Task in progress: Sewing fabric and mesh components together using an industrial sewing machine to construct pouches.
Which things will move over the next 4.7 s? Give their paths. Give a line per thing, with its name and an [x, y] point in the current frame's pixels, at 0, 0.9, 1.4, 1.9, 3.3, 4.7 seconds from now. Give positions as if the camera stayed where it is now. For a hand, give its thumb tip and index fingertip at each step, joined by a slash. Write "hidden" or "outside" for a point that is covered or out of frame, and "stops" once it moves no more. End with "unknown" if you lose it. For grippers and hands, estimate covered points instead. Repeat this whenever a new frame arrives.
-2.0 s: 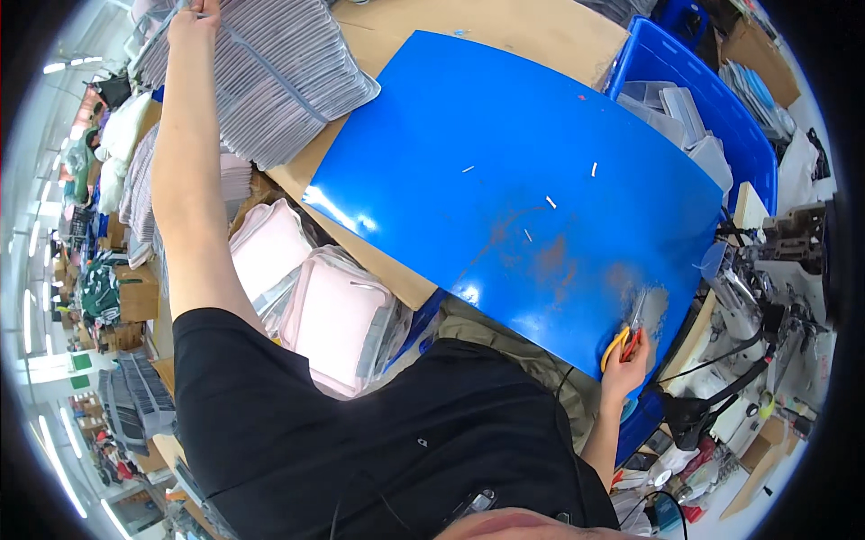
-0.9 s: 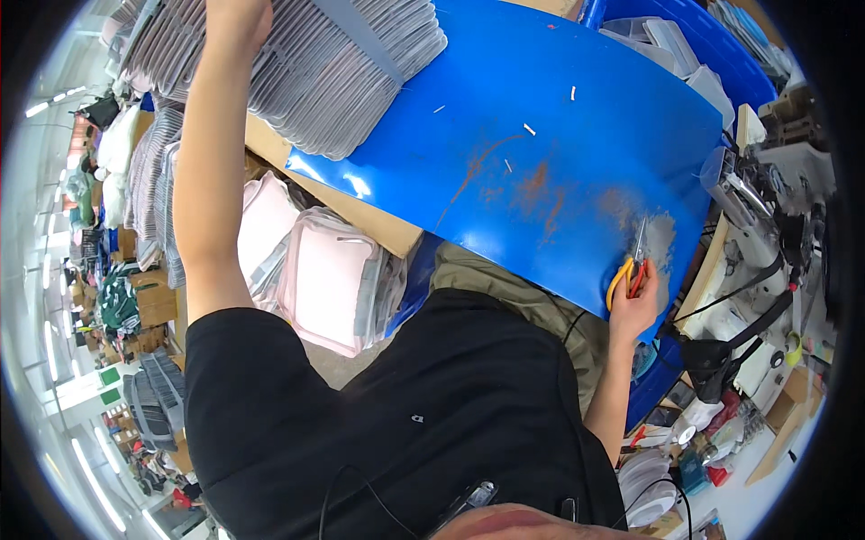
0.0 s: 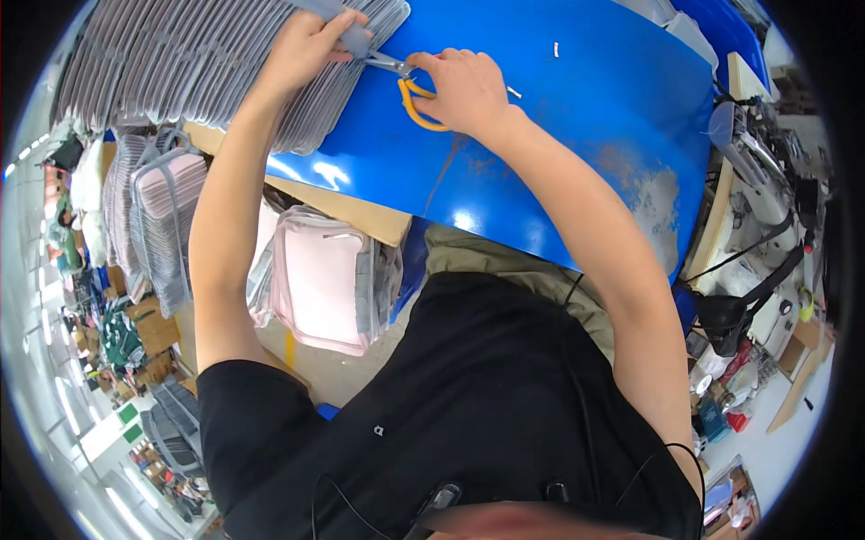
scissors with yellow and red handles: [406, 73] [314, 188] [224, 171] [449, 229] [669, 215] [683, 235]
grey fabric tie strap: [331, 16] [196, 129] [186, 121] [62, 114] hidden hidden
pink fabric pouch shell: [324, 281] [324, 281] [324, 281] [324, 281] [319, 277] [525, 193]
left hand: [349, 12]/[362, 21] [188, 127]/[197, 115] [186, 115]/[206, 127] [31, 221]/[28, 201] [361, 270]/[342, 276] [411, 39]/[397, 28]
right hand: [417, 98]/[416, 66] [339, 188]/[344, 185] [237, 156]/[248, 171] [467, 242]/[462, 216] [648, 234]/[666, 214] [595, 171]/[591, 157]

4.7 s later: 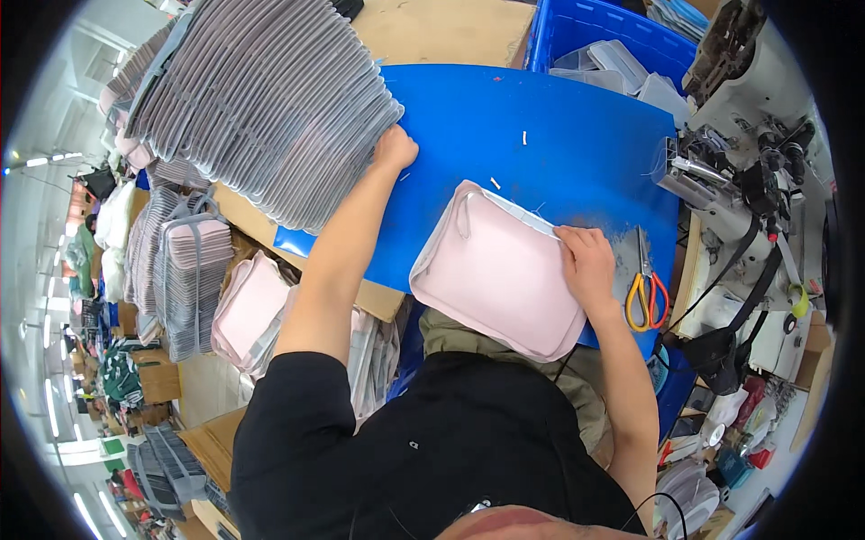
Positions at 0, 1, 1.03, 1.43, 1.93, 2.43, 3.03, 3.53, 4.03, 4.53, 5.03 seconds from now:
pink fabric pouch shell: [500, 273] [525, 279] [525, 279] [525, 279] [525, 279] [525, 279] [532, 218] [540, 219] [577, 242] [627, 184] hidden
grey panel with mesh pocket: hidden [177, 20] [181, 12] [532, 218] [522, 282] [521, 297] [515, 290] [523, 284] [540, 307] [575, 263] [573, 233]
left hand: [406, 141]/[395, 131] [130, 70]/[133, 47] [136, 68]/[143, 38] [503, 290]/[529, 261] [472, 188]/[476, 178] [419, 275]/[433, 268] [489, 208]/[490, 206] [490, 195]/[487, 193] [520, 213]/[508, 211] [601, 118]/[588, 108] [623, 103]/[617, 94]
right hand: [565, 244]/[559, 232] [556, 248]/[570, 216] [562, 251]/[575, 219] [542, 237]/[527, 207] [558, 257]/[549, 255] [679, 338]/[711, 309] [559, 256]/[565, 257] [581, 254]/[582, 251] [615, 292]/[634, 306] [641, 256]/[634, 241] [651, 222]/[631, 210]

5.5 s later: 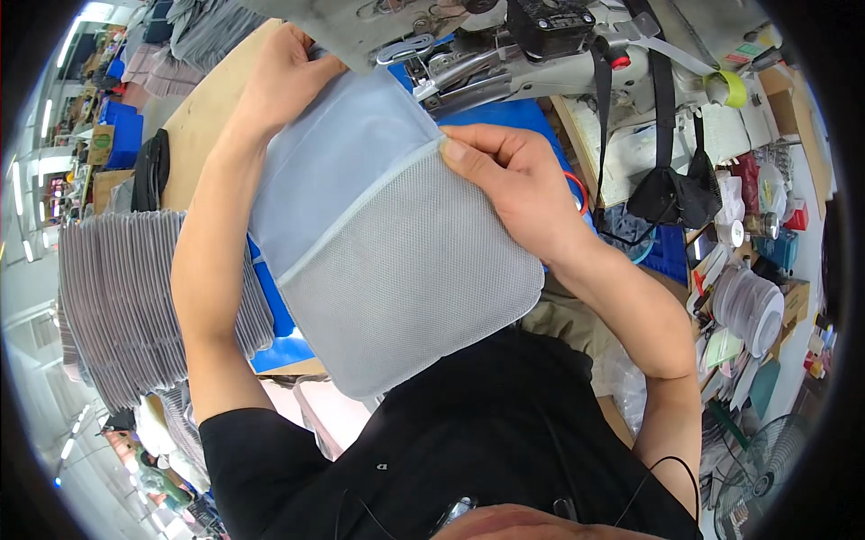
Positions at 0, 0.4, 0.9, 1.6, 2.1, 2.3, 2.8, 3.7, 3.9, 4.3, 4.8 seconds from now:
pink fabric pouch shell: hidden hidden [417, 264] [461, 147] [430, 155] [419, 158] [394, 165] [391, 199] [394, 204] [394, 207] [461, 236]
grey panel with mesh pocket: [385, 229] [387, 207] [394, 187] [391, 165] [333, 130] [347, 119] [323, 127] [365, 102] [362, 101] [367, 89] [330, 132]
left hand: [352, 55]/[348, 41] [339, 52]/[338, 30] [385, 83]/[355, 45] [442, 220]/[454, 214] [425, 158]/[430, 153] [428, 149]/[433, 138] [363, 212]/[366, 210] [299, 158]/[379, 117] [292, 142]/[374, 108] [305, 148]/[385, 98] [420, 168]/[429, 125]
right hand: [446, 148]/[425, 142] [447, 112]/[429, 116] [441, 100]/[431, 112] [457, 185]/[451, 172] [440, 128]/[426, 124] [424, 100]/[420, 105] [423, 91]/[418, 100] [434, 137]/[420, 113] [433, 140]/[421, 120] [425, 119]/[416, 110] [437, 137]/[427, 117]

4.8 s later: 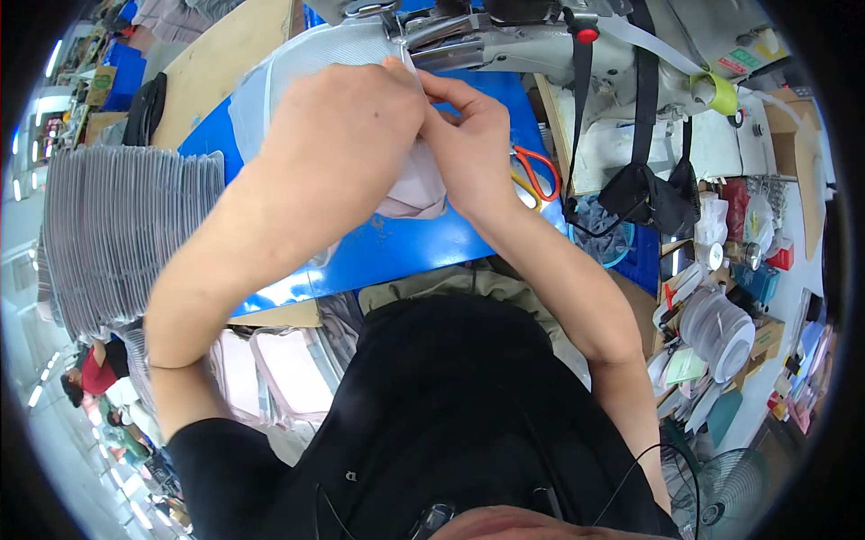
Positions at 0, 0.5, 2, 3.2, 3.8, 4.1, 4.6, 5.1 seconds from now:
pink fabric pouch shell: [412, 189] [443, 161] [358, 103] [306, 176] [393, 231] [419, 229] [470, 224] [459, 207]
grey panel with mesh pocket: [304, 78] [364, 112] [310, 99] [348, 55] [300, 87] [299, 103] [356, 164] [373, 152]
left hand: [380, 119]/[396, 80] [436, 186]/[428, 118] [339, 172]/[375, 127] [269, 84]/[356, 57] [348, 131]/[380, 73] [386, 120]/[398, 67] [409, 101]/[403, 60] [424, 258]/[439, 240]
right hand: [405, 94]/[401, 77] [435, 166]/[431, 125] [388, 74]/[398, 67] [394, 86]/[389, 70] [406, 86]/[400, 69] [404, 96]/[406, 74] [410, 105]/[410, 70] [459, 232]/[447, 203]

